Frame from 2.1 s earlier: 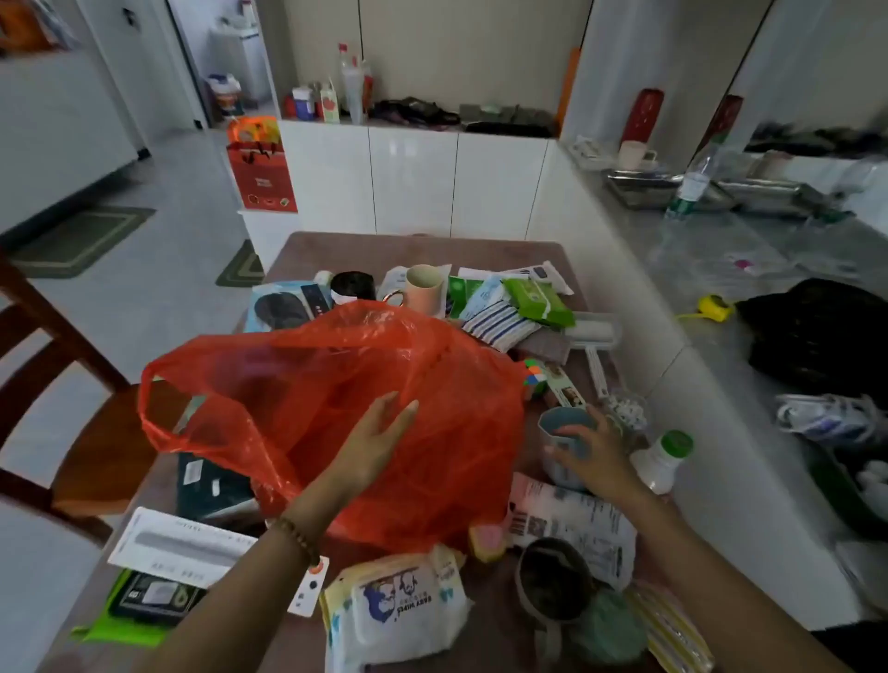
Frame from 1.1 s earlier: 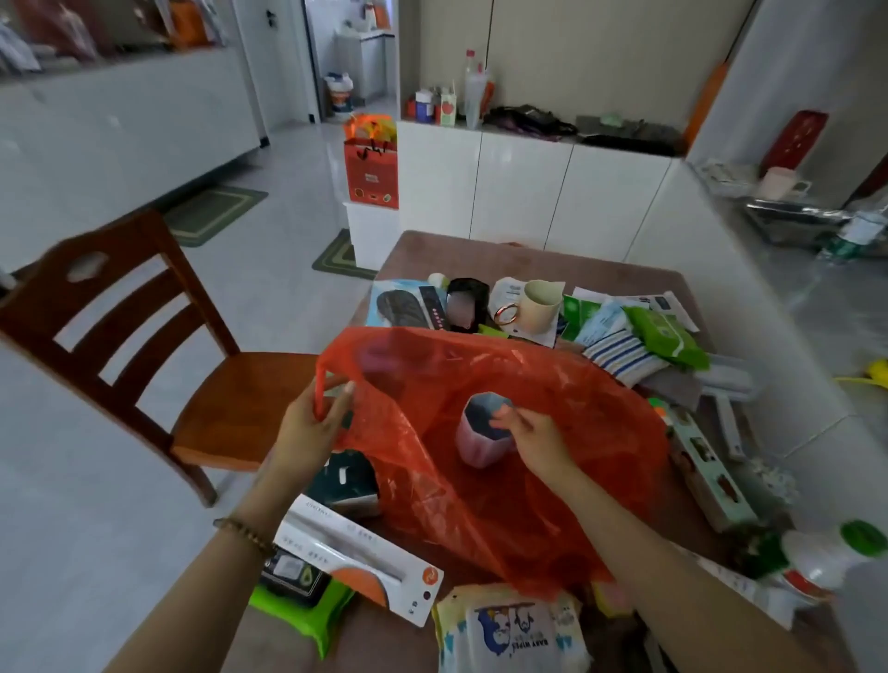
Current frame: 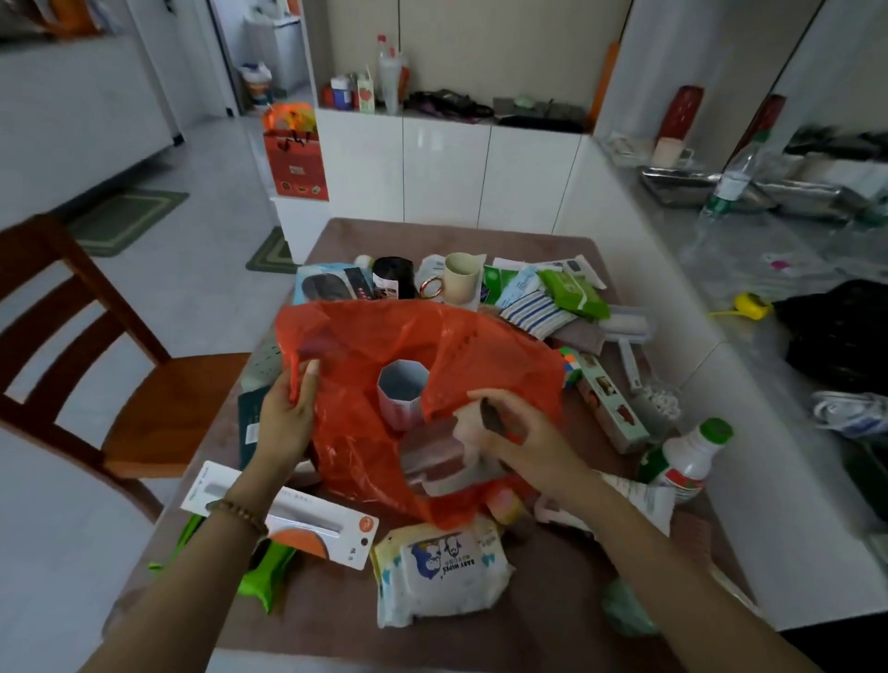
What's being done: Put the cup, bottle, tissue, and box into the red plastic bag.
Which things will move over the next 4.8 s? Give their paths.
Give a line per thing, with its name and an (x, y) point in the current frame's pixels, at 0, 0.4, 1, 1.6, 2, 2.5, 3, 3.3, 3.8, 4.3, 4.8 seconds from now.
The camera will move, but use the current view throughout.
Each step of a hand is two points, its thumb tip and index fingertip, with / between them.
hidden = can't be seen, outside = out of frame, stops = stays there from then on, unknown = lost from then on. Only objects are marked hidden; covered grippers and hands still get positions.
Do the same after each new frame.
red plastic bag: (423, 395) (415, 401) (425, 407) (414, 399) (409, 396) (394, 409) (378, 405) (369, 407) (369, 396) stops
clear gray mug: (451, 451) (428, 378) hidden hidden hidden hidden hidden hidden hidden hidden hidden
small jar with yellow and pink lid: (505, 505) (505, 505) (526, 505) (458, 431) (436, 398) (420, 402) (420, 402) hidden hidden hidden hidden
white and yellow baby wipes pack: (441, 569) (441, 569) (441, 569) (441, 569) (441, 569) (427, 566) (395, 546) (390, 401) (344, 405) stops
green wipes pack with white carded tool: (266, 534) (266, 534) (266, 534) (266, 534) (266, 534) (266, 534) (266, 534) (266, 534) (248, 541) (257, 531) (281, 472)
left hand: (319, 361)/(327, 361) (290, 357)/(300, 354) (329, 386)/(335, 377) (306, 369)/(308, 357) (296, 375)/(310, 368) (298, 397)/(317, 393) (287, 394)/(307, 377) (266, 386)/(282, 371) (241, 508)/(205, 467) (209, 522)/(199, 511) (198, 466)/(193, 460)
right hand: (464, 435)/(463, 399) (400, 371)/(429, 339) (504, 524)/(517, 480) (455, 438)/(461, 401) (417, 408)/(438, 377) (434, 558)/(459, 557) (454, 513)/(444, 507) (440, 400)/(435, 391) (258, 530)/(315, 490) (261, 510)/(275, 510) (220, 465)/(262, 442)

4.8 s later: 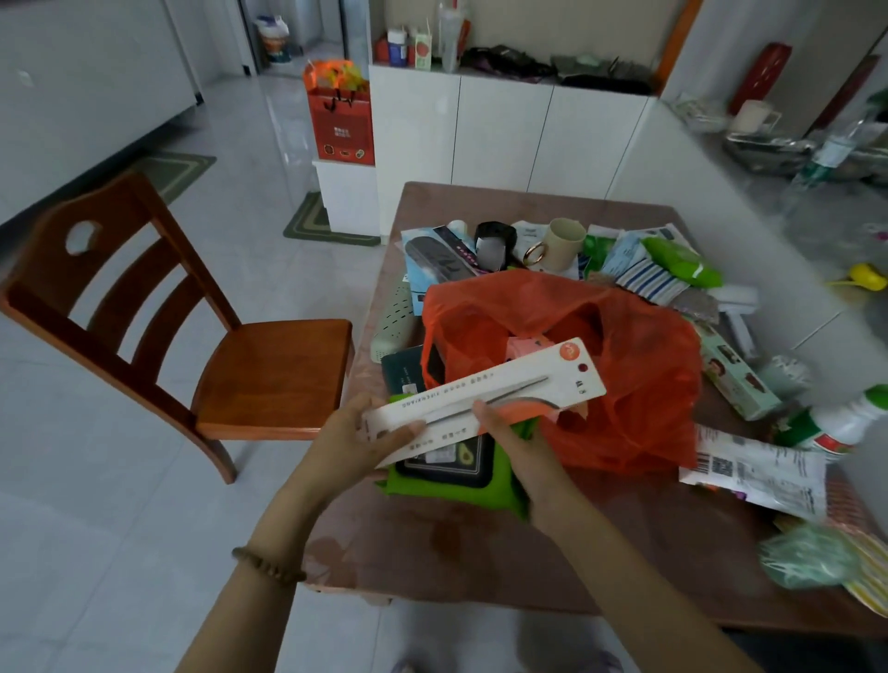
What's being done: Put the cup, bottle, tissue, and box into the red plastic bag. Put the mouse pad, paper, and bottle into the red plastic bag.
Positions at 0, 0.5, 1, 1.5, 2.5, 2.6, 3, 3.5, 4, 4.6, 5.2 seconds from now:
red plastic bag: (583, 361) (583, 361) (583, 346) (575, 354) (572, 384) (571, 383) (577, 385) (561, 395) (565, 388) (538, 385) (520, 395)
green wipes pack with white carded tool: (469, 430) (536, 412) (558, 352) (548, 352) stops
dark green tissue pack: (411, 372) (411, 372) (411, 372) (438, 399) (531, 302) (554, 313) (574, 319) (653, 311) (610, 336) (511, 303) (490, 296)
left hand: (419, 421)/(400, 416) (458, 337)/(407, 333) (460, 305)/(474, 300) (403, 330)/(424, 331) (441, 296)/(433, 309) (461, 291)/(474, 307) (477, 273)/(507, 298) (587, 357)/(549, 313) (524, 282)/(518, 297) (443, 255)/(445, 273) (510, 217)/(480, 199)
right hand: (467, 419)/(467, 399) (557, 361)/(532, 374) (587, 315)/(564, 337) (496, 402)/(493, 392) (594, 292)/(554, 298) (616, 297)/(576, 308) (628, 288)/(597, 303) (713, 285)/(665, 307) (671, 295)/(627, 314) (561, 272)/(550, 285) (559, 215)/(580, 225)

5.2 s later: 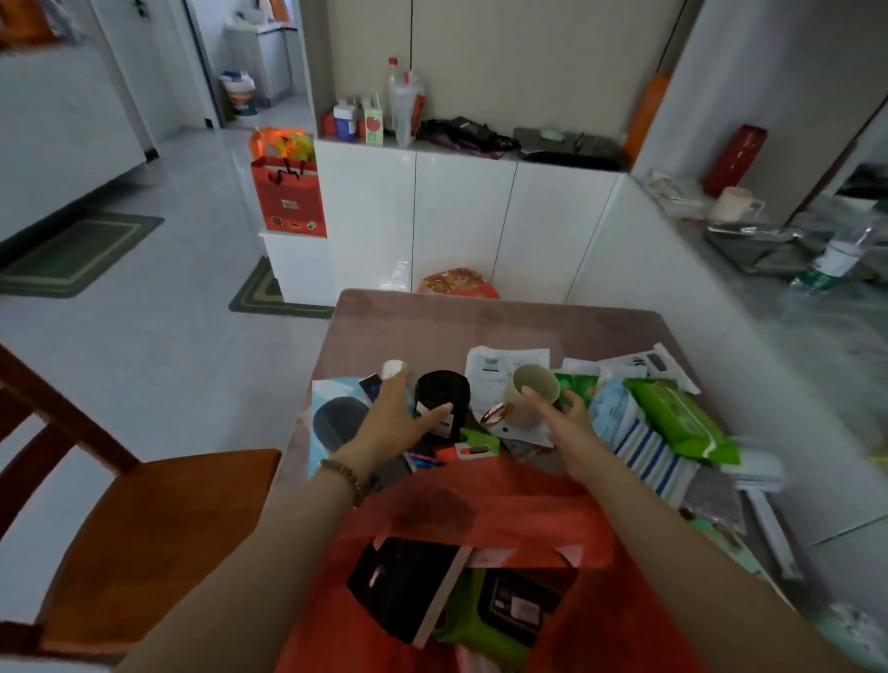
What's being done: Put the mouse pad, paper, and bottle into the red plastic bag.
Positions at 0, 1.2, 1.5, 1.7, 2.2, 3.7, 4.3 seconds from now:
red plastic bag: (493, 569) (493, 569) (493, 569) (493, 569) (493, 569) (493, 569) (521, 627)
black cup with label: (441, 404) (382, 631) outside outside stops
beige mug with copper handle: (530, 397) (510, 630) outside outside outside stops
light blue insole package: (344, 423) (344, 423) (344, 423) (344, 423) (344, 423) (479, 565) (511, 630)
left hand: (452, 407)/(414, 366) (393, 580)/(388, 574) outside/(434, 624) outside/(417, 611) (252, 493)/(269, 512) (365, 637)/(320, 580) (357, 599)/(378, 648)
right hand: (521, 392)/(551, 390) (495, 630)/(508, 587) outside/(519, 604) outside/(496, 626) (393, 461)/(407, 441) (486, 525)/(462, 517) (555, 606)/(561, 584)

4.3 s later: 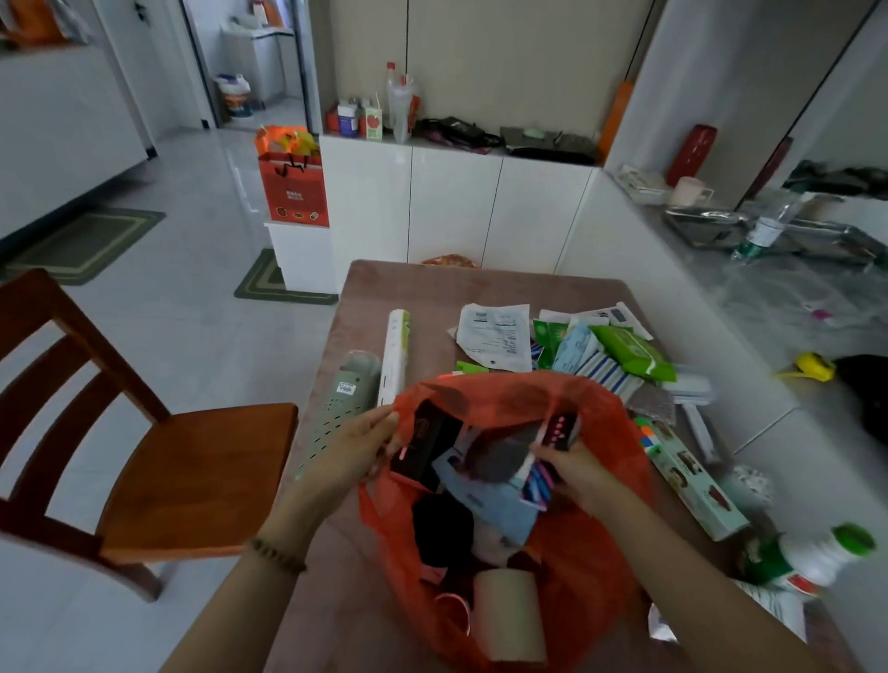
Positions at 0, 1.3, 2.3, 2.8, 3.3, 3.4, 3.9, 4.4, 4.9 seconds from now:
red plastic bag: (506, 513) (479, 499) (479, 499) (479, 499) (479, 499) (498, 523) (498, 519) (504, 482) (505, 505)
light blue insole package: (497, 472) hidden hidden hidden (500, 498) stops
bunch of white packets and highlighter: (494, 339) (494, 339) (491, 341) (504, 294) (543, 340) (560, 366) (583, 460) (491, 450) (488, 428)
left hand: (395, 409)/(409, 439) (454, 339)/(461, 358) (475, 332)/(463, 333) (492, 278)/(479, 276) (447, 331)/(444, 356) (484, 403)/(450, 441) (480, 475)/(474, 455) (388, 366)/(408, 384) (442, 408)/(429, 440)
right hand: (528, 450)/(532, 439) (464, 359)/(472, 356) (480, 334)/(501, 341) (499, 289)/(494, 291) (548, 331)/(534, 325) (564, 359)/(545, 350) (602, 473)/(568, 446) (498, 448)/(481, 455) (538, 470)/(529, 469)

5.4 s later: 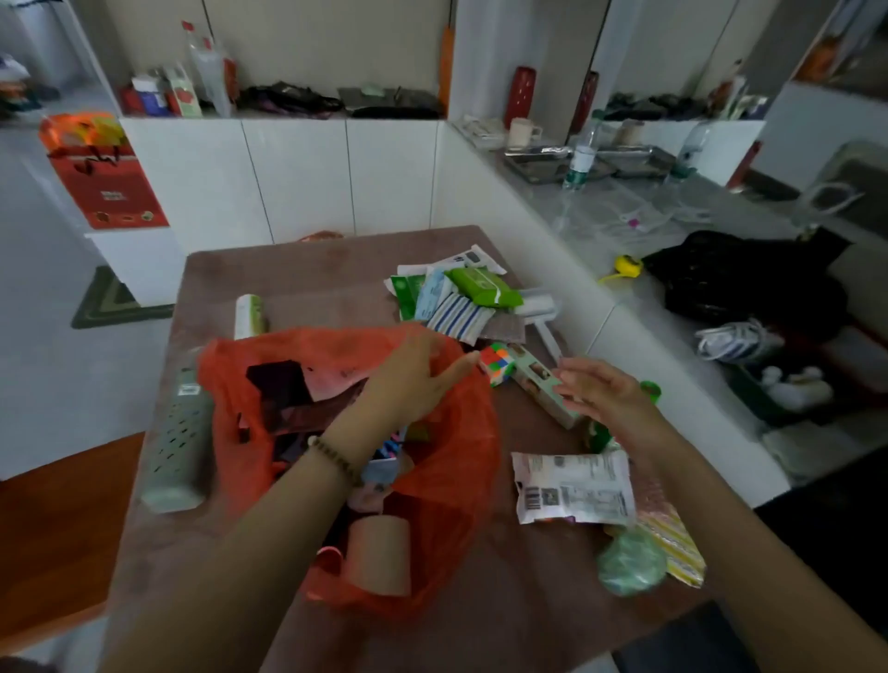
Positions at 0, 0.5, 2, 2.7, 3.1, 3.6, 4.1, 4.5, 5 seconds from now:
red plastic bag: (354, 451) (354, 451) (354, 451) (354, 451) (354, 451) (354, 451) (380, 449) stops
white bottle with green cap: (617, 423) (630, 419) (393, 434) (323, 459) (325, 467) (404, 376) (360, 409) (358, 454) (360, 495)
white printed pouch: (573, 487) (591, 489) (282, 505) (244, 666) (256, 658) (312, 477) (328, 429) stops
left hand: (480, 350)/(453, 361) (592, 501)/(562, 452) (257, 442)/(147, 388) (242, 538)/(232, 531) (276, 631)/(244, 620) (294, 457)/(299, 466) (297, 440)/(283, 416) (252, 453)/(246, 486) (328, 466)/(277, 425)
right hand: (558, 377)/(556, 365) (615, 432)/(621, 405) (388, 425)/(389, 403) (290, 428)/(305, 424) (299, 441)/(306, 431) (395, 339)/(397, 336) (339, 383)/(349, 375) (326, 427)/(337, 425) (345, 450)/(362, 460)

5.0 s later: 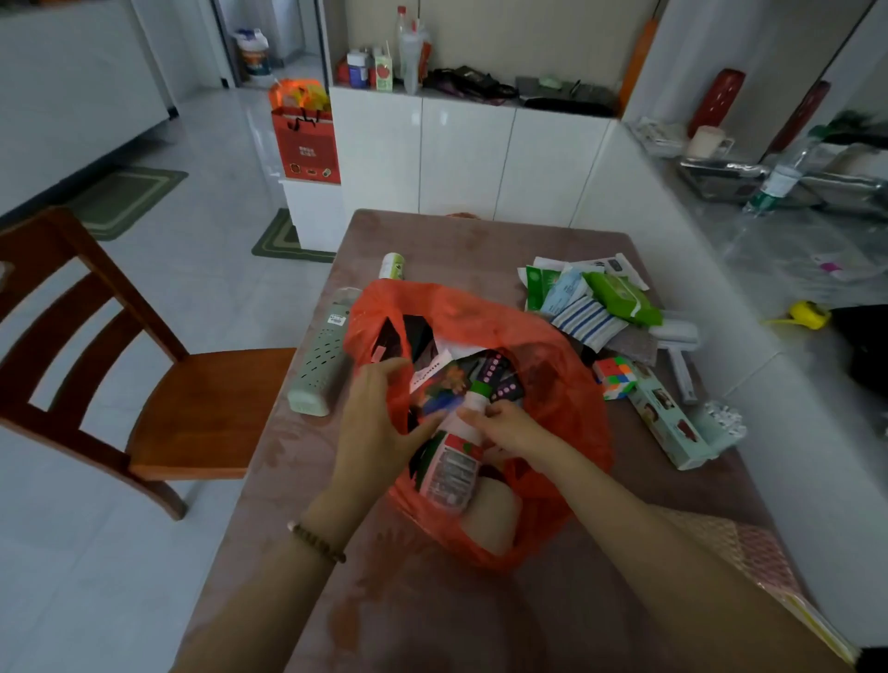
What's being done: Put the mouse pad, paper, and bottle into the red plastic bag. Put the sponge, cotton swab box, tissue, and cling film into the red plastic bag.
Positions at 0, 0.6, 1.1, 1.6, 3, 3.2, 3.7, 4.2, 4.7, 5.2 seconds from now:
red plastic bag: (479, 416) (479, 416) (479, 416) (479, 416) (479, 416) (479, 416) (479, 416) (479, 416) (479, 416) (495, 437)
white bottle with green cap: (457, 454) (465, 488) stops
stack of yellow striped and pink sponges: (749, 562) (749, 562) (789, 617) (881, 641) (771, 559) (789, 549) (858, 538) (635, 390) (496, 385) (504, 395)
pale green plastic bundle: (721, 631) (721, 631) (721, 631) (721, 631) (721, 631) (721, 631) (753, 594) (573, 401) (445, 372) (474, 380)
left hand: (445, 414)/(412, 365) (622, 510)/(591, 421) (784, 645)/(747, 570) (728, 563)/(691, 515) (725, 583)/(671, 485) (761, 604)/(716, 509) (765, 649)/(760, 576) (611, 430)/(584, 392) (468, 383)/(466, 369) (490, 393)/(488, 373)
right hand: (455, 408)/(464, 423) (681, 475)/(674, 463) (777, 637)/(807, 613) (856, 628)/outside (753, 580)/(775, 543) (778, 570)/(787, 547) (849, 563)/(822, 534) (610, 410)/(611, 391) (546, 395)/(506, 417) (637, 358)/(591, 387)

